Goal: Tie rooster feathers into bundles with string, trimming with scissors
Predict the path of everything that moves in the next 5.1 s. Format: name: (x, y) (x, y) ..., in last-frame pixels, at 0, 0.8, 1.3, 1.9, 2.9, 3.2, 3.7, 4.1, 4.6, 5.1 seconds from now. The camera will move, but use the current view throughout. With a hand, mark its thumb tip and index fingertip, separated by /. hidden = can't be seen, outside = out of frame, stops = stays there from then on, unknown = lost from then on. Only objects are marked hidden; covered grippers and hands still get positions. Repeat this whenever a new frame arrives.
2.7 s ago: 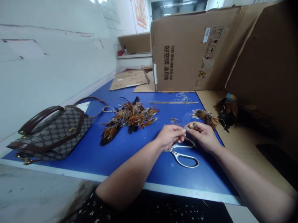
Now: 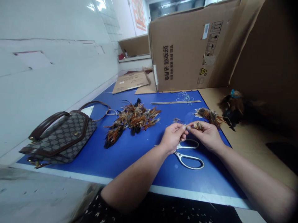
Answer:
silver scissors: (182, 154) (182, 154) (182, 154) (182, 154) (182, 154) (182, 154) (182, 154) (180, 158) (159, 147) (159, 147)
bunch of brown rooster feathers: (198, 126) (198, 125) (198, 127) hidden (198, 129) (198, 129) (197, 130) (191, 146) (180, 141) (198, 128)
small tuft of aligned rooster feathers: (183, 132) (177, 126) (176, 130) (156, 112) (182, 132) (183, 133) (180, 133) (160, 114) (165, 116) (184, 131)
left hand: (189, 126)/(185, 129) (179, 126)/(180, 128) (176, 133)/(176, 136) (161, 108)/(159, 112) (189, 128)/(184, 129) (188, 128)/(184, 129) (187, 126)/(182, 128) (163, 108)/(161, 113) (168, 111)/(166, 114) (188, 126)/(185, 129)

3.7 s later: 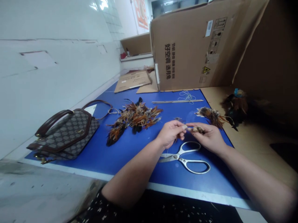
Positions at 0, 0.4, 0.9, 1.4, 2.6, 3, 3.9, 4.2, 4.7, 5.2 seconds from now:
silver scissors: (183, 158) (182, 157) (159, 145) stops
bunch of brown rooster feathers: (198, 129) (192, 146) (181, 141) (200, 127) (198, 129) (197, 121) (197, 122) (196, 123) (194, 124) (197, 122)
small tuft of aligned rooster feathers: (182, 132) (161, 113) (166, 114) (185, 130) (184, 130) (183, 128) (185, 127) (187, 129) (188, 131) (180, 126)
left hand: (188, 126)/(183, 127) (164, 107)/(163, 112) (169, 110)/(167, 113) (189, 125)/(186, 128) (189, 125)/(185, 128) (188, 124)/(185, 127) (188, 124)/(187, 123) (190, 126)/(190, 125) (192, 129)/(192, 129) (182, 120)/(181, 125)
right hand: (190, 131)/(187, 128) (192, 152)/(195, 151) (176, 142)/(178, 146) (191, 127)/(188, 122) (189, 131)/(186, 123) (195, 122)/(193, 125) (192, 123)/(192, 121) (190, 125)/(190, 122) (188, 128)/(190, 125) (191, 125)/(192, 121)

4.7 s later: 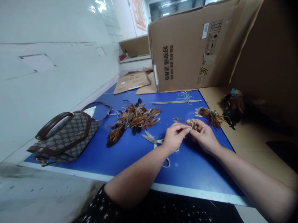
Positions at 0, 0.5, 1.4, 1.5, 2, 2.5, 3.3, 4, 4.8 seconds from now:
small tuft of aligned rooster feathers: (186, 131) (179, 126) (182, 129) (182, 129) (183, 129) (183, 130) (186, 132) (183, 128) (181, 128)
left hand: (190, 129)/(191, 129) (181, 121)/(180, 125) (187, 124)/(185, 127) (187, 124)/(185, 127) (186, 125)/(185, 127) (187, 125)/(185, 129) (190, 129)/(189, 131) (186, 124)/(185, 127) (184, 123)/(183, 125)
right hand: (186, 128)/(188, 125) (189, 125)/(190, 121) (185, 128)/(186, 131) (185, 129)/(186, 132) (185, 128)/(185, 132) (185, 130)/(183, 132) (189, 128)/(188, 128) (189, 128)/(186, 125) (188, 125)/(191, 129)

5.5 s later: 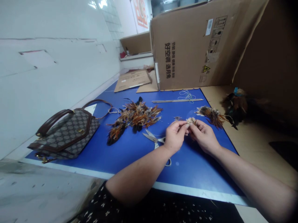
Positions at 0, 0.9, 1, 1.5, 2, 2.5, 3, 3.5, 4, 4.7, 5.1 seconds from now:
small tuft of aligned rooster feathers: (186, 128) (184, 128) (184, 128) (181, 126) (181, 125) (184, 126) (180, 125) (183, 127) (180, 126) (177, 121) (176, 120)
left hand: (189, 125)/(188, 123) (188, 123)/(186, 124) (188, 124)/(186, 123) (184, 121)/(183, 126) (183, 120)/(182, 125) (187, 122)/(187, 124) (183, 120)/(183, 124) (187, 123)/(186, 124) (184, 120)/(183, 125) (176, 117)/(176, 121) (175, 116)/(173, 119)
right hand: (189, 123)/(191, 128) (187, 125)/(187, 128) (186, 125)/(187, 128) (188, 125)/(188, 130) (192, 121)/(192, 126) (187, 124)/(188, 127) (189, 124)/(188, 128) (186, 126)/(186, 131) (187, 125)/(187, 132) (188, 124)/(189, 131) (196, 119)/(196, 126)

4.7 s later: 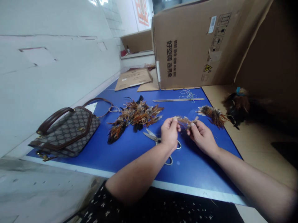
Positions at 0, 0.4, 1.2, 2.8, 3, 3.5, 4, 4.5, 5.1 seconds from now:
bunch of brown rooster feathers: (190, 123) (197, 117) (188, 125) (191, 124) (190, 125) (199, 120) (200, 127) (204, 125) (199, 130)
small tuft of aligned rooster feathers: (178, 121) (177, 119) (182, 123) (185, 126) (180, 122) (183, 124) (190, 135) (189, 133) (187, 133)
left hand: (178, 116)/(177, 121) (176, 115)/(174, 118) (186, 120)/(185, 122) (189, 122)/(189, 124) (182, 117)/(183, 120) (184, 117)/(184, 121) (194, 127)/(191, 132) (191, 124)/(193, 129) (192, 125)/(190, 130)
right hand: (190, 123)/(191, 131) (198, 119)/(197, 126) (187, 125)/(187, 132) (188, 124)/(189, 131) (189, 125)/(189, 131) (197, 119)/(196, 120) (192, 127)/(188, 124) (196, 122)/(190, 118) (191, 128)/(186, 121)

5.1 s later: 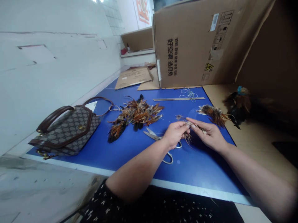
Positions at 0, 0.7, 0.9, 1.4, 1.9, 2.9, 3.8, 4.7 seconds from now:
right hand: (192, 127)/(186, 120) (191, 128)/(186, 120) (191, 129)/(185, 121) (193, 128)/(191, 126) (194, 124)/(193, 125) (193, 124)/(189, 123) (191, 128)/(191, 128) (191, 127)/(187, 122)

